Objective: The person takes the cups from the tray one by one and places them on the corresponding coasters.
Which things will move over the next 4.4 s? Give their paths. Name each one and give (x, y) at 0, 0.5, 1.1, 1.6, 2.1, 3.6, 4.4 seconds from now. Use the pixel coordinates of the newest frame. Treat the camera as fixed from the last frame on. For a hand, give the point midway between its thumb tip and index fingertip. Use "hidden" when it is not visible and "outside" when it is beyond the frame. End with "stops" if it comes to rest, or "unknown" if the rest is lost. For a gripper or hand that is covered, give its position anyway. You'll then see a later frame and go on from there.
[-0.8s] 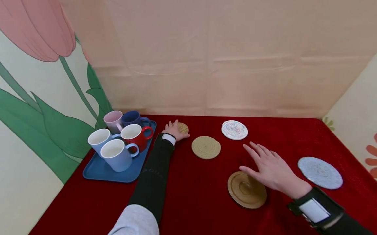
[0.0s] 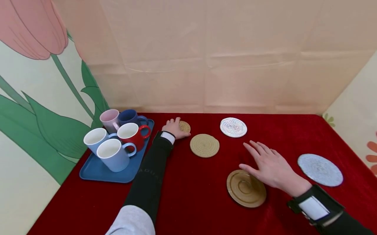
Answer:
small woven rattan coaster: (180, 128) (179, 131) (175, 137) (173, 141) (170, 145) (166, 146) (166, 146)
left hand: (194, 126) (195, 128) (192, 134) (190, 139) (188, 143) (217, 143) (217, 144)

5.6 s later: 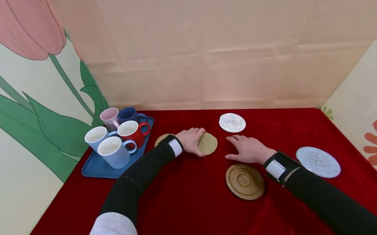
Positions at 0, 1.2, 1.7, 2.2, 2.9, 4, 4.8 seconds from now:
white speckled coaster: (232, 123) (232, 123) (232, 123) (232, 123) (231, 122) (230, 125) (234, 134)
left hand: (214, 144) (213, 146) (213, 146) (200, 136) (196, 141) (195, 142) (189, 141)
right hand: (236, 148) (222, 147) (221, 147) (238, 124) (235, 120) (236, 127) (240, 136)

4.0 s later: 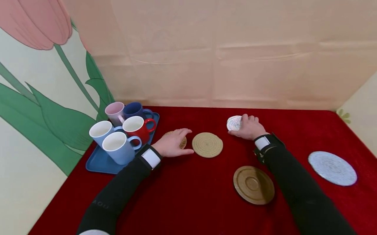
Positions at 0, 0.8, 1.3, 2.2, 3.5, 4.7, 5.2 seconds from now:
white speckled coaster: (240, 125) (245, 134) (247, 140) (248, 147) (249, 149) stops
round brown wooden coaster: (254, 185) (254, 185) (254, 185) (254, 185) (254, 185) (250, 186) (233, 185)
left hand: (202, 141) (197, 140) (197, 141) (196, 142) (201, 150) (198, 160) (195, 159)
right hand: (246, 127) (250, 136) (252, 143) (254, 150) (264, 152) (260, 191) (244, 190)

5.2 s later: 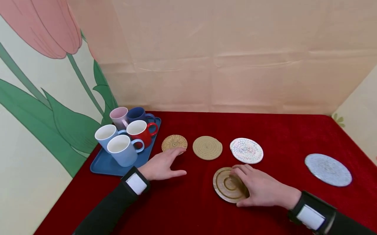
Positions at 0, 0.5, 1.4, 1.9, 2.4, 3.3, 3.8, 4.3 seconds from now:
round brown wooden coaster: (231, 185) (218, 185) (216, 185) (215, 185) (206, 185) (179, 178) (170, 177) (166, 176)
left hand: (195, 161) (193, 161) (231, 186) (231, 189) (223, 189) (197, 180) (188, 179) (184, 178)
right hand: (241, 190) (229, 188) (242, 187) stops

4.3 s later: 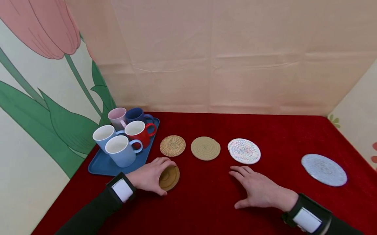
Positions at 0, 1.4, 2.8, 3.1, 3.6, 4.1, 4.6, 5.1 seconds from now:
light blue woven coaster: (324, 170) (324, 170) (324, 170) (323, 170) (313, 172) (297, 173) (293, 175) (287, 177)
left hand: (182, 179) (181, 158) (190, 158) (188, 159) stops

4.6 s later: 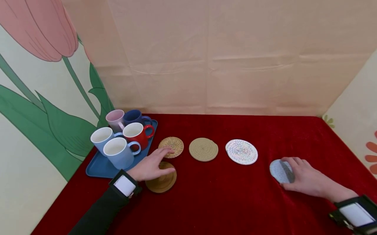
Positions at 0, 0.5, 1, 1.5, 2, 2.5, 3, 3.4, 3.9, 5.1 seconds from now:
light blue woven coaster: (289, 175) (284, 177) (281, 178) (281, 179) (274, 181) (264, 183) (255, 185) (247, 186) (239, 186) (243, 186)
left hand: (185, 161) (185, 161) (185, 161) (184, 162) (184, 162) (184, 163) (184, 163) (184, 163) (191, 169) (261, 192)
right hand: (290, 174) (285, 177) (281, 178) (282, 178) (274, 182) (265, 184) (256, 186) (248, 188) (242, 186) (272, 186)

